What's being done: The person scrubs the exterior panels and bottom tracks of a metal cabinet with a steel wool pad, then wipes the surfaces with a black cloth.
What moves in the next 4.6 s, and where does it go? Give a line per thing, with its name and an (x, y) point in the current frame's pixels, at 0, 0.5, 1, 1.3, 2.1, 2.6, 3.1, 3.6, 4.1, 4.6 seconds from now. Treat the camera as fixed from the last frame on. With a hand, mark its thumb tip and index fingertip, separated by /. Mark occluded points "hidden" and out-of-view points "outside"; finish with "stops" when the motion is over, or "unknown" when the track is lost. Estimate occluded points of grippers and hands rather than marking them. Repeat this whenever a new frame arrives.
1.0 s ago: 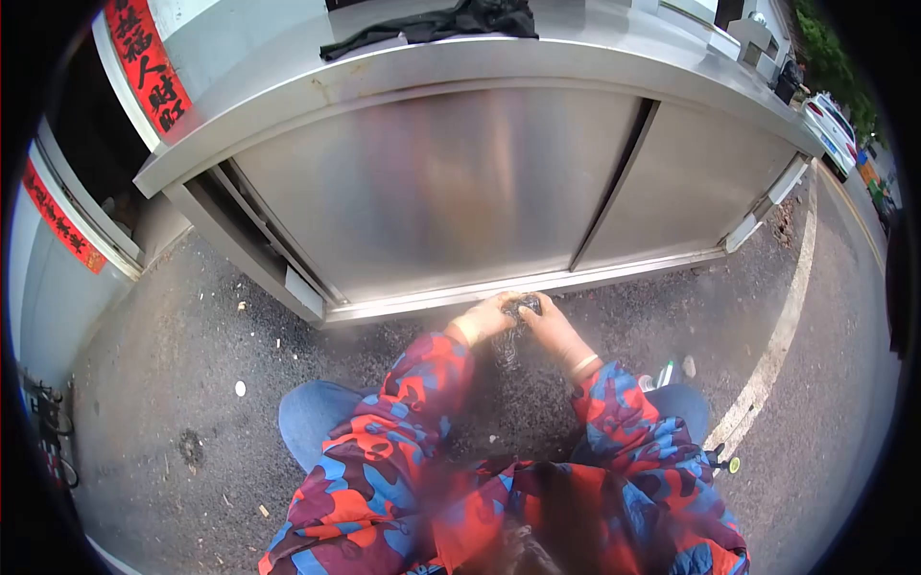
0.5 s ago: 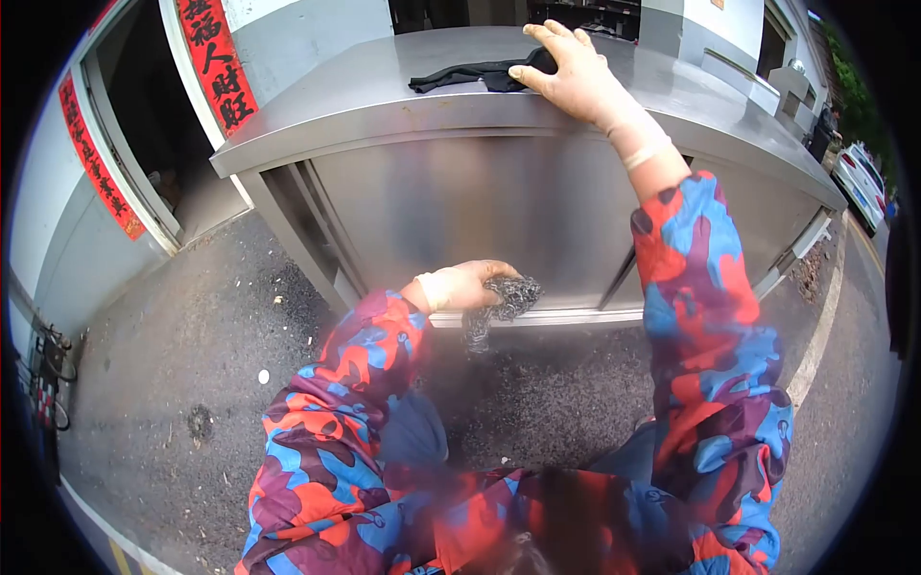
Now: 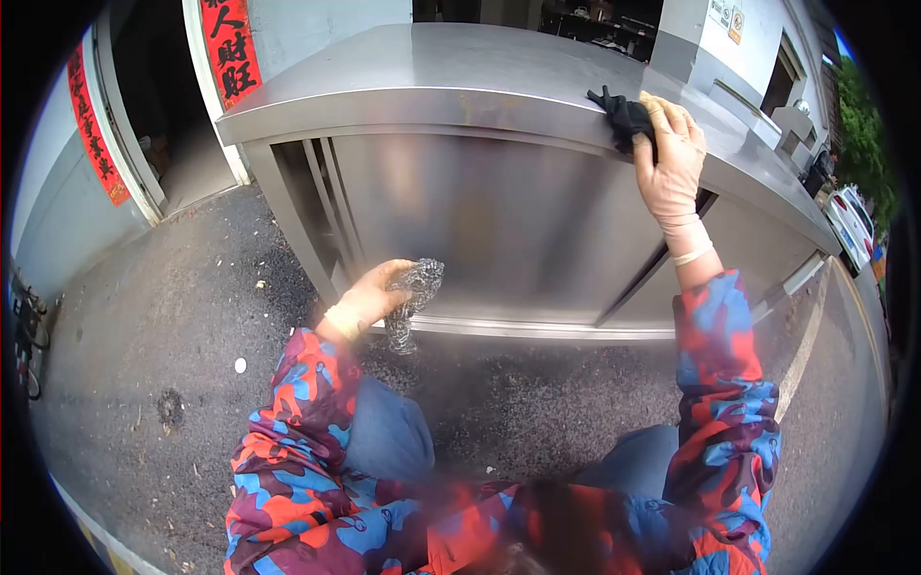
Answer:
steel wool pad: (414, 290) (423, 291) (395, 296) (348, 301) (320, 349) (306, 363) (313, 325) (321, 332) (329, 342) (332, 337)
black cloth: (626, 121) (382, 86) (653, 155) (345, 108) (322, 141) (315, 145) (669, 194) (534, 171) (666, 208) (657, 233)
left hand: (408, 301)/(417, 273) (414, 301)/(418, 272) (392, 309)/(394, 284) (345, 316)/(342, 292) (318, 361)/(309, 342) (310, 366)/(302, 348) (310, 341)/(304, 316) (316, 346)/(310, 312) (323, 350)/(321, 315) (324, 344)/(326, 315)
right hand: (643, 128)/(649, 97) (350, 135)/(323, 116) (642, 163)/(634, 132) (334, 135)/(296, 120) (325, 185)/(304, 176) (316, 182)/(303, 168) (663, 206)/(660, 185) (495, 184)/(487, 178) (692, 190)/(711, 187) (665, 226)/(674, 219)

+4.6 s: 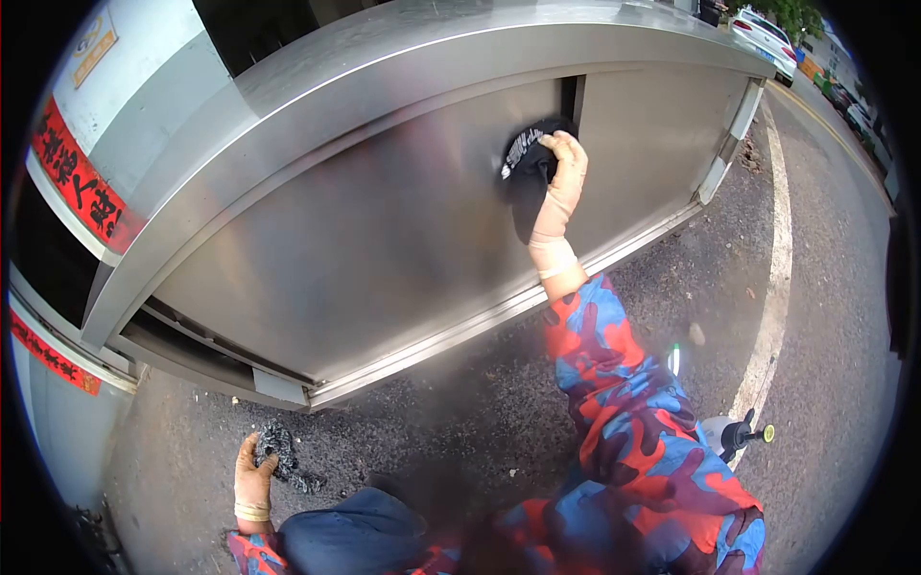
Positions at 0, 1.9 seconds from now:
black cloth: (532, 165) (531, 240)
right hand: (538, 152)/(544, 137) (487, 253)/(496, 240)

